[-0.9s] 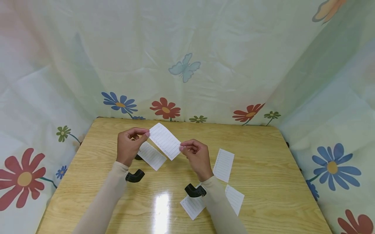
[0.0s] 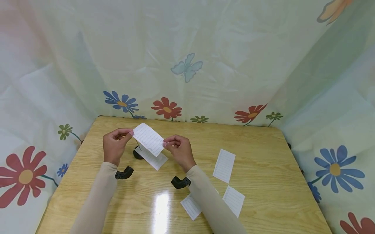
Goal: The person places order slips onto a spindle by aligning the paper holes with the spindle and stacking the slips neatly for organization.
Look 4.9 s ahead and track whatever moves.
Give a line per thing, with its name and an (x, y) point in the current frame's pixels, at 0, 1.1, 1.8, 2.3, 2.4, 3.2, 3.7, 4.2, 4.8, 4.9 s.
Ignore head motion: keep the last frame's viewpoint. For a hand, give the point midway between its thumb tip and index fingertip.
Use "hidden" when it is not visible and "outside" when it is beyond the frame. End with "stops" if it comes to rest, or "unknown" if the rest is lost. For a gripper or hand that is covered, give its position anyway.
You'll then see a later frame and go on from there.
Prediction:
white lined order slip: (149, 139) (146, 141) (148, 148) (149, 152) stops
left hand: (141, 131) (138, 132) (141, 138) (144, 143) (144, 144) (146, 148) (146, 148) (146, 149) (150, 156) (153, 159)
right hand: (172, 143) (168, 145) (169, 150) (170, 154) (170, 155) (171, 157) (172, 158) (174, 158) (184, 160) (188, 163)

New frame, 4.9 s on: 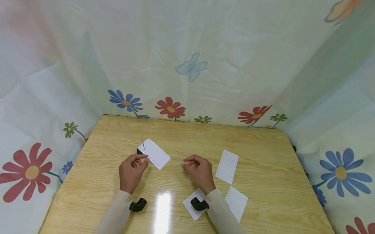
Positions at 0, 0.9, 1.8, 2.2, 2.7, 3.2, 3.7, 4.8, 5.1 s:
white lined order slip: (196, 201) (196, 201) (198, 202) (198, 202) (198, 203) (200, 205) (203, 205) (187, 193) (177, 186)
left hand: (156, 158) (185, 193) (198, 214) (198, 215) (199, 214) (197, 205) (198, 215) (182, 189) (171, 177)
right hand: (191, 163) (215, 183) (213, 183) (214, 186) (214, 187) (217, 187) (218, 187) (212, 185) (204, 181)

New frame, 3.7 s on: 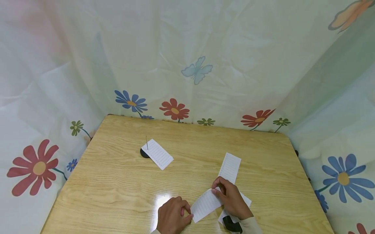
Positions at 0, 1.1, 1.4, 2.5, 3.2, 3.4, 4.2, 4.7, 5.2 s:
white lined order slip: (206, 205) (192, 192) (184, 184) (157, 148) (155, 142) (155, 142) (158, 143) (157, 144) (158, 151)
left hand: (199, 216) (184, 189) (174, 177) (149, 138) (148, 131) (148, 131) (151, 132) (151, 133) (152, 141)
right hand: (220, 189) (214, 187) (207, 182) (181, 151) (176, 144) (176, 144) (178, 146) (177, 148) (178, 153)

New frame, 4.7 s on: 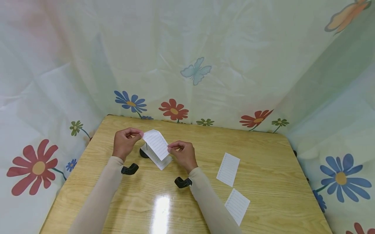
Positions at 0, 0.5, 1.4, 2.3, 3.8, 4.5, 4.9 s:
white lined order slip: (156, 144) (157, 151) stops
left hand: (151, 133) (152, 141) (153, 147) (153, 147) (179, 149) (211, 151) (221, 151)
right hand: (176, 148) (177, 153) (176, 157) (180, 159) (227, 164) (241, 175) (239, 176)

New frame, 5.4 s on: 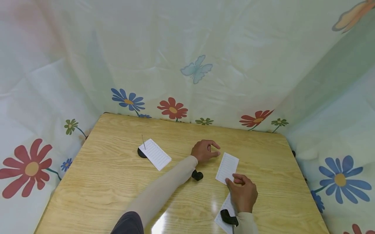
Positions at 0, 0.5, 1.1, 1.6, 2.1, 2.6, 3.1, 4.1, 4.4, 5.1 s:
white lined order slip: (227, 168) (227, 168) (228, 168) (228, 168) (228, 168) (229, 168) (229, 166) (220, 160) (216, 159) (202, 153)
left hand: (228, 151) (232, 150) (233, 152) (233, 153) (232, 153) (232, 153) (234, 150) (222, 144) (216, 143) (198, 138)
right hand: (238, 177) (237, 177) (238, 176) (238, 177) (241, 177) (242, 178) (243, 179) (237, 172) (233, 171) (220, 163)

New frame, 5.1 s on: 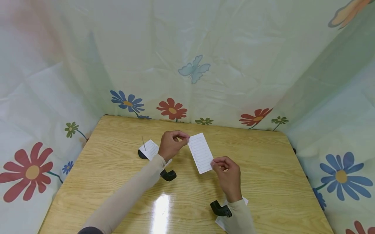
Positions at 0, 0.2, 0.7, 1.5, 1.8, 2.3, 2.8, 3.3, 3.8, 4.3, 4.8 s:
white lined order slip: (201, 153) (196, 152) (187, 148) (171, 141) (164, 139) (155, 140) (153, 142) (153, 142) (154, 147) (155, 151) (156, 154)
left hand: (197, 138) (192, 137) (181, 135) (163, 130) (156, 128) (148, 130) (146, 132) (147, 132) (148, 137) (149, 143) (151, 146)
right hand: (221, 162) (216, 160) (207, 156) (193, 147) (186, 144) (176, 144) (174, 145) (174, 147) (175, 150) (175, 153) (175, 155)

